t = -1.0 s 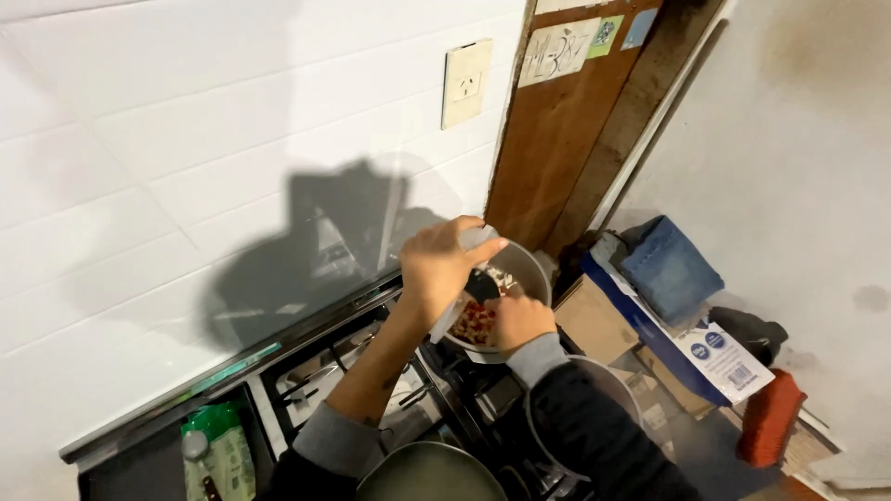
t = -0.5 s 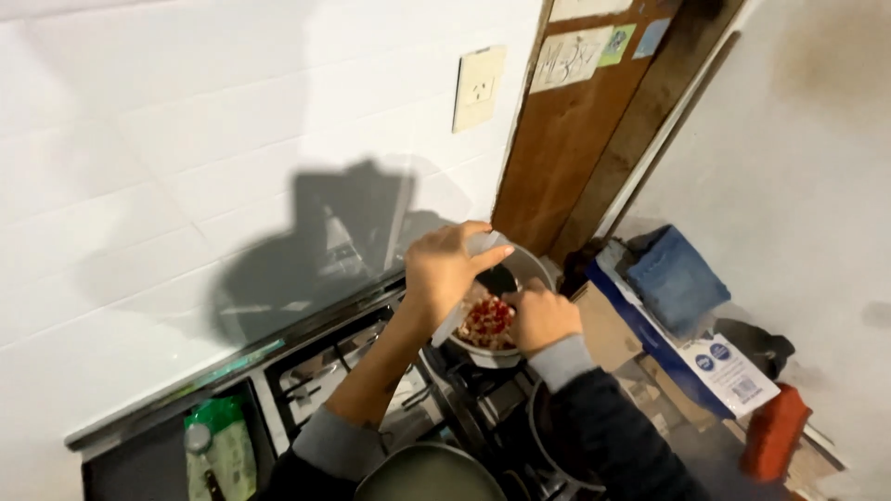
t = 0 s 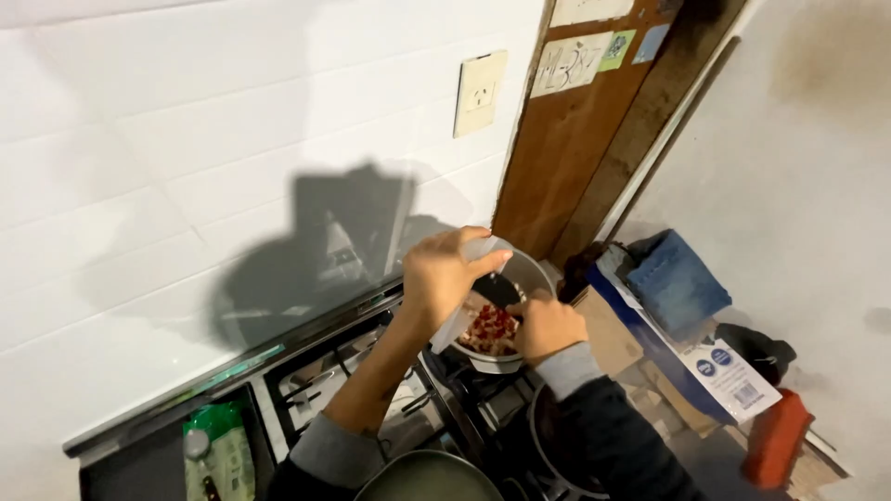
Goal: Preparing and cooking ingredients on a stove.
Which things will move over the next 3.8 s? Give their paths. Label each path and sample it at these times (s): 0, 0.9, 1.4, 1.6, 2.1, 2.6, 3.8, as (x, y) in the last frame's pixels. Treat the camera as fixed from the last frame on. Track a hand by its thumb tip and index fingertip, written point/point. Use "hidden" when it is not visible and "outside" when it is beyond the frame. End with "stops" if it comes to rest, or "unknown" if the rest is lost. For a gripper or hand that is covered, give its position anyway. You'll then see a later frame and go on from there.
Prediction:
translucent plastic container: (462, 291) (467, 291) (472, 291) (468, 288) (458, 280) (456, 270) (375, 253)
black spatula: (507, 295) (501, 301) (505, 317) (514, 299) (508, 312) (532, 314) (516, 305)
left hand: (506, 256)/(480, 235) (518, 261)/(495, 237) (519, 263)/(495, 239) (516, 263)/(490, 240) (496, 257)/(475, 233) (424, 248)/(416, 235) (282, 339)/(304, 304)
right hand: (520, 327)/(509, 312) (519, 319)/(516, 318) (521, 329)/(525, 329) (525, 324)/(523, 321) (520, 332)/(518, 323) (541, 338)/(539, 321) (530, 323)/(538, 308)

